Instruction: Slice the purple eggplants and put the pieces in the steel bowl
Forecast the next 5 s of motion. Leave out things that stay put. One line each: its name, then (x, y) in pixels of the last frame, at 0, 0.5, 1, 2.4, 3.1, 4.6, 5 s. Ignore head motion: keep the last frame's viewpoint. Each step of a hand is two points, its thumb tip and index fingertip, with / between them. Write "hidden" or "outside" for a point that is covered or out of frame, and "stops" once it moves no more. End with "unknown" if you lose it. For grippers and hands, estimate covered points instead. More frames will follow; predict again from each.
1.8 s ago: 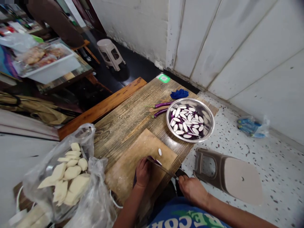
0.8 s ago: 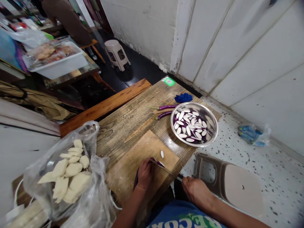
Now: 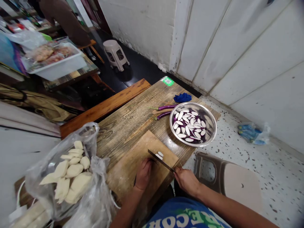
kitchen knife: (162, 162) (165, 170) (166, 169) (168, 166) (160, 183) (170, 163) (166, 166)
long purple eggplant: (138, 174) (136, 178) (136, 178) (134, 183) (134, 183) (138, 193) (130, 187)
left hand: (150, 165)/(153, 161) (149, 166)/(151, 163) (151, 165)/(150, 164) (148, 163)/(149, 161) (144, 179)/(144, 174) (151, 183)/(155, 181) (144, 169)/(145, 173)
right hand: (176, 172)/(176, 174) (182, 180)/(181, 181) (181, 183)/(181, 186) (183, 182)/(184, 185) (179, 193)/(182, 198) (182, 176)/(183, 181) (180, 178)/(181, 181)

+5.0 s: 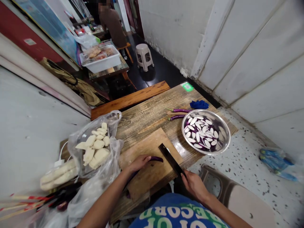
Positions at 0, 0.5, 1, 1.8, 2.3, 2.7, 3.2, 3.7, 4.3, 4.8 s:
kitchen knife: (171, 160) (172, 165) (172, 171) (174, 169) (168, 159) (171, 166) (166, 153) (166, 165) (160, 153) (166, 164)
long purple eggplant: (138, 168) (141, 163) (146, 159) (146, 158) (144, 160) (144, 160) (140, 164) (137, 166) (132, 169) (135, 170)
left hand: (152, 157)/(152, 161) (157, 161)/(161, 159) (158, 159)/(160, 158) (158, 159)/(161, 158) (157, 159)/(160, 158) (156, 159)/(159, 158) (153, 160)/(157, 157) unknown
right hand: (182, 174)/(182, 178) (182, 177)/(181, 178) (188, 192)/(184, 188) (189, 183)/(188, 185) (181, 173)/(181, 175) (185, 179)/(185, 181) (176, 164)/(177, 167) (180, 175)/(179, 177) (171, 162)/(172, 166) (180, 171)/(179, 174)

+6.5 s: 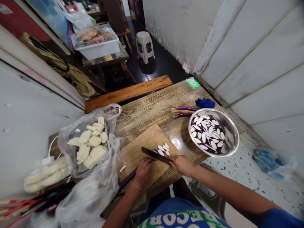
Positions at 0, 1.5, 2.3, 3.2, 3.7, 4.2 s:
kitchen knife: (158, 156) hidden (166, 162) (161, 161) (156, 157) (156, 163)
left hand: (150, 165)/(153, 163) (140, 168)/(140, 162) (149, 166)/(151, 164) (147, 167)/(150, 165) (142, 169)/(146, 164) (142, 172)/(146, 168)

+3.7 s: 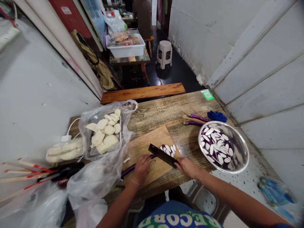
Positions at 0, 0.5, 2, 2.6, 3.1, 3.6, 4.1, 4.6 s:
kitchen knife: (163, 156) (164, 161) (164, 157) (162, 159) (154, 157) (164, 154) (167, 155) (162, 151)
left hand: (149, 164)/(153, 160) (149, 167)/(152, 164) (155, 165)/(158, 162) (149, 168)/(154, 164) (149, 169)/(153, 165) (152, 164)/(155, 161) stops
right hand: (176, 163)/(178, 164) (179, 165)/(182, 167) (178, 160)/(181, 161) (176, 162)/(180, 163) (169, 159)/(173, 159) (177, 158)/(180, 160) (182, 158)/(186, 159) (174, 158)/(176, 158)

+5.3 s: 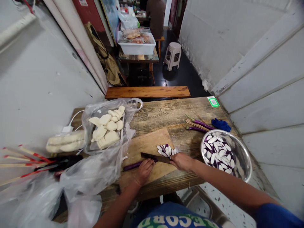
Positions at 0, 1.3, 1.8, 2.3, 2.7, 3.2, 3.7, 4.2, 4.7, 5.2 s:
kitchen knife: (157, 158) (168, 161) (161, 158) (165, 161) (157, 158) (162, 156) (166, 158) (158, 156) (162, 158) (158, 153)
long purple eggplant: (138, 165) (142, 162) (141, 162) (140, 163) (139, 163) (144, 163) (145, 160) (144, 160) stops
right hand: (173, 162)/(176, 162) (183, 167)/(187, 170) (175, 163)/(178, 163) (181, 166)/(184, 168) (171, 163)/(174, 163) (175, 162)/(177, 163) (181, 164)/(184, 165) (173, 162)/(176, 162) (177, 163)/(181, 164) (171, 160)/(174, 161)

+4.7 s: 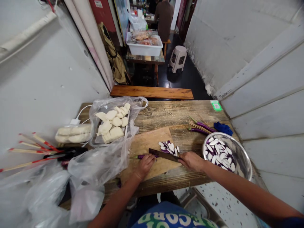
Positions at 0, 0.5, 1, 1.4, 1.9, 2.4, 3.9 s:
kitchen knife: (165, 155) (161, 150) (160, 155) (155, 155) (162, 153) (164, 155) (159, 152)
left hand: (152, 163)/(156, 160) (152, 163)/(155, 160) (150, 163)/(154, 160) (144, 163)/(148, 159) (152, 160)/(155, 157) (151, 160)/(155, 158) (145, 162)/(149, 158)
right hand: (179, 160)/(183, 162) (173, 157)/(176, 159) (172, 160)/(175, 161) (169, 160)/(171, 160) (175, 159)/(178, 161) (177, 159)/(180, 161) (171, 160)/(173, 160)

